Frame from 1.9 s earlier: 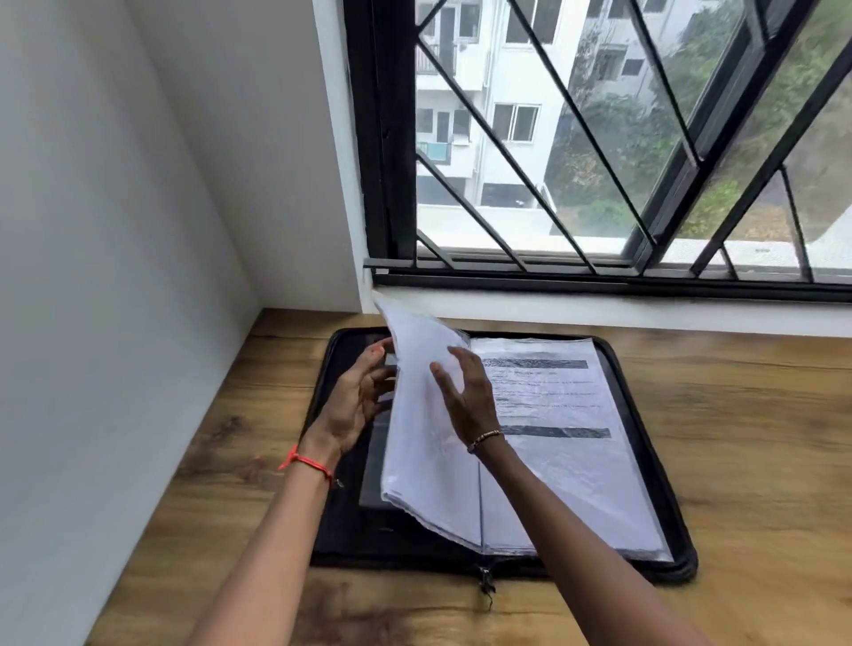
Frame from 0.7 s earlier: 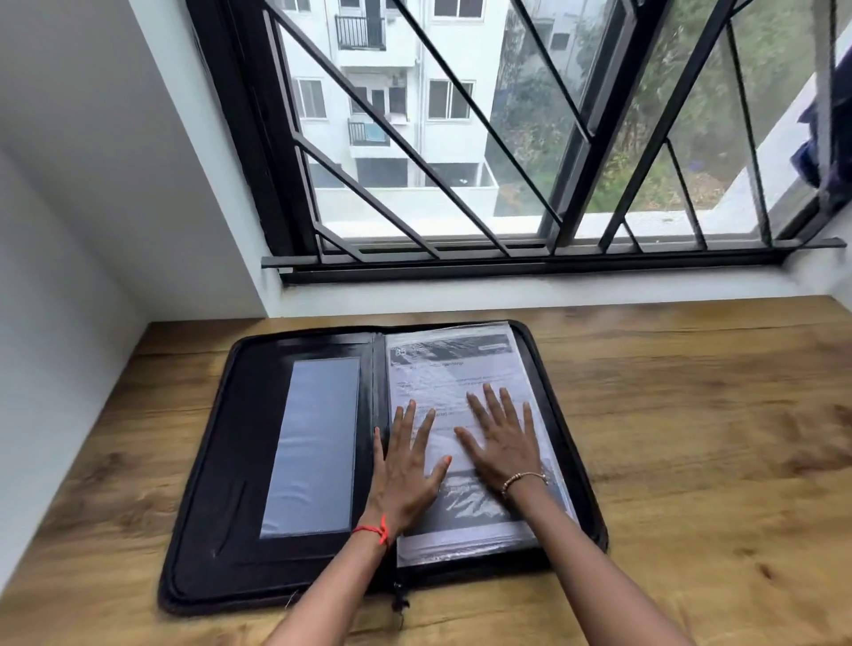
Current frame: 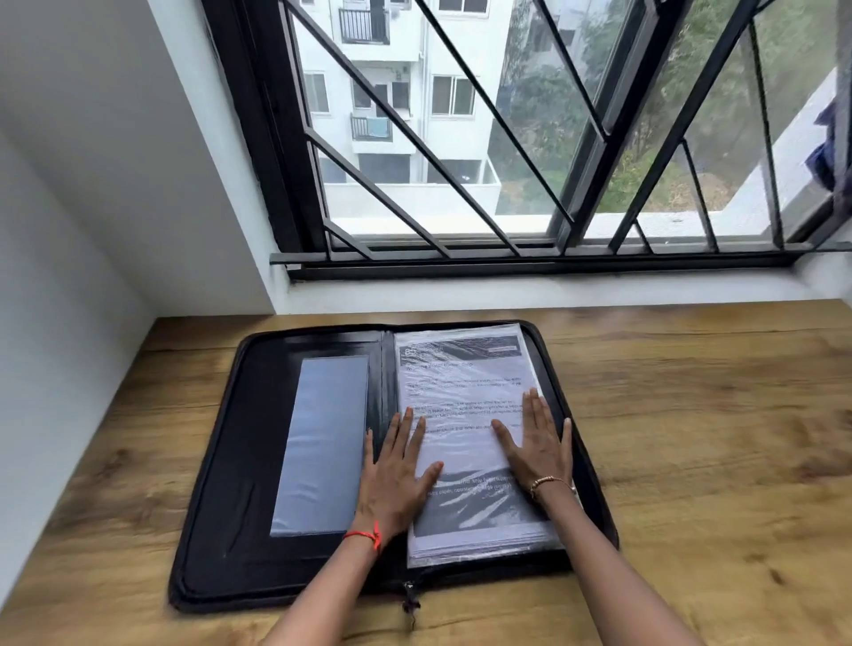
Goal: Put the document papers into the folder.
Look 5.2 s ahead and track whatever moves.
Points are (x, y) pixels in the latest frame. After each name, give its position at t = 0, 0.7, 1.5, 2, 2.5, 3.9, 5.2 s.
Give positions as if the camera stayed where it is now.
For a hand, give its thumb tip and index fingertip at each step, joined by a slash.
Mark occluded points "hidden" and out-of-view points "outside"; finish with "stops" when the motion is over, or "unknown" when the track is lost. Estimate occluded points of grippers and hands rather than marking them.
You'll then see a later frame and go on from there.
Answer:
black zippered document folder: (391, 461) (391, 461) (391, 461) (391, 461) (391, 461) (349, 477) (507, 445)
left hand: (436, 454)/(416, 425) (418, 469)/(396, 427) (417, 466)/(400, 425) (405, 467)/(401, 421) (333, 450)/(327, 419) (241, 359)/(239, 373) (518, 506)/(503, 437)
right hand: (495, 422)/(529, 386) (392, 377)/(398, 348) (484, 376)/(510, 352) (491, 461)/(508, 416) (478, 439)/(510, 400) (301, 381)/(320, 376) (557, 446)/(571, 447)

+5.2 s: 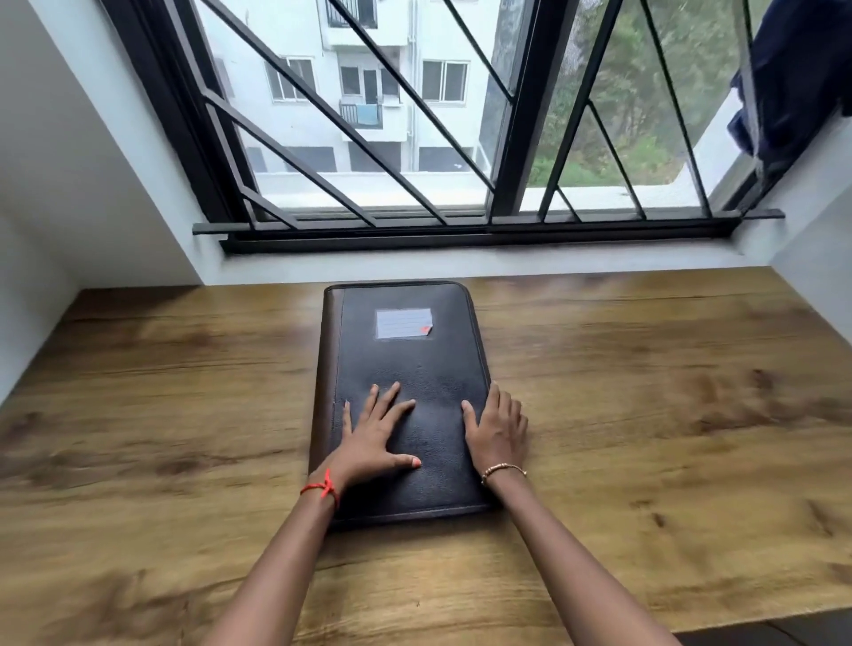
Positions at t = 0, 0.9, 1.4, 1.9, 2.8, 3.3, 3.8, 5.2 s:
left hand: (420, 461)/(413, 397) (380, 463)/(384, 428) (368, 470)/(378, 424) (371, 473)/(377, 427) (367, 484)/(378, 433) (429, 482)/(418, 441) (484, 490)/(487, 449) (466, 393)/(460, 354)
right hand: (462, 404)/(483, 407) (528, 480)/(520, 484) (329, 528)/(326, 541) (325, 531)/(314, 545) (400, 518)/(405, 520) (466, 508)/(466, 505) (498, 499)/(490, 495) (479, 345)/(480, 344)

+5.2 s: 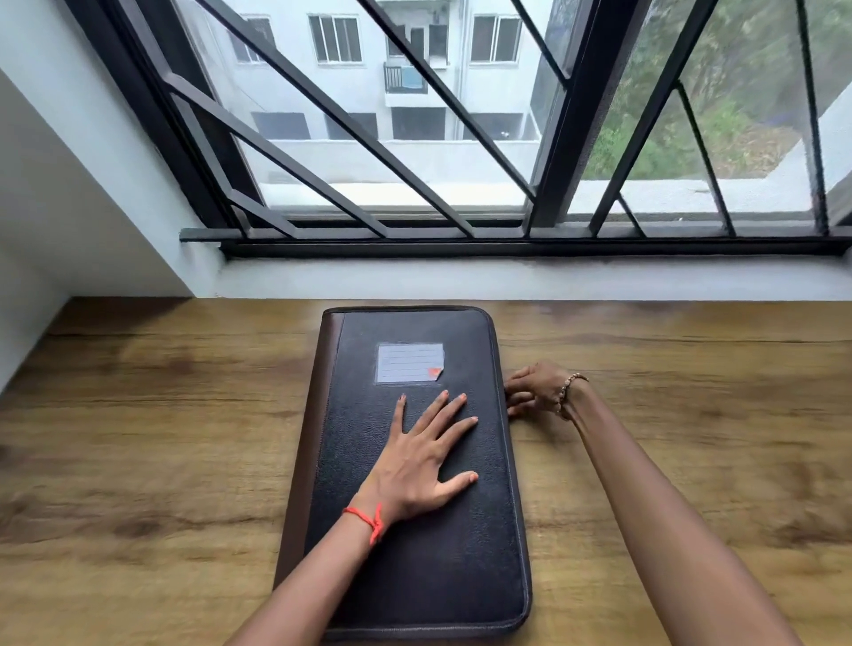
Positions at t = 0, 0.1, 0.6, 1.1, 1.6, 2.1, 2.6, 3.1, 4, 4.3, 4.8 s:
black zippered document folder: (406, 459) (406, 461) (410, 465) (412, 464) (414, 462) (418, 460) (420, 459) (417, 456) (415, 463) (413, 461) (412, 434)
left hand: (477, 471)/(474, 411) (478, 463)/(476, 406) (477, 452)/(472, 398) (475, 455)/(470, 400) (474, 456)/(469, 402) (474, 457)/(469, 403) (475, 458)/(470, 404) (475, 455)/(468, 400) (471, 453)/(463, 398) (472, 451)/(464, 398) (424, 437)/(419, 414)
right hand: (502, 393)/(502, 395) (500, 388)/(499, 391) (494, 349)/(491, 350) (490, 319)/(485, 320) (468, 307)/(461, 310) (429, 304)/(419, 310) (381, 309)/(370, 312) (341, 311)/(337, 312) (330, 311)/(328, 310) (333, 305)/(331, 307) (407, 370)/(407, 340)

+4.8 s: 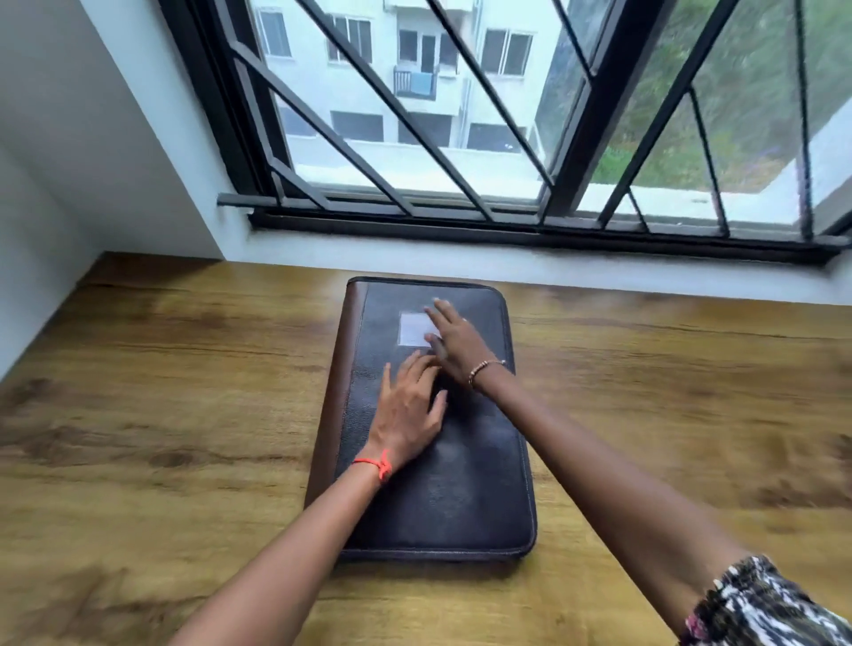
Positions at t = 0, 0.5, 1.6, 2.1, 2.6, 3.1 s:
bunch of blue-capped pens: hidden hidden outside outside outside (792, 436)
left hand: (444, 392)/(438, 374) (414, 492)/(388, 454) (758, 612)/(737, 526) outside outside (789, 511)/(726, 446)
right hand: (427, 334)/(428, 309) (427, 466)/(448, 454) (800, 591)/(836, 552) outside outside (796, 454)/(801, 432)

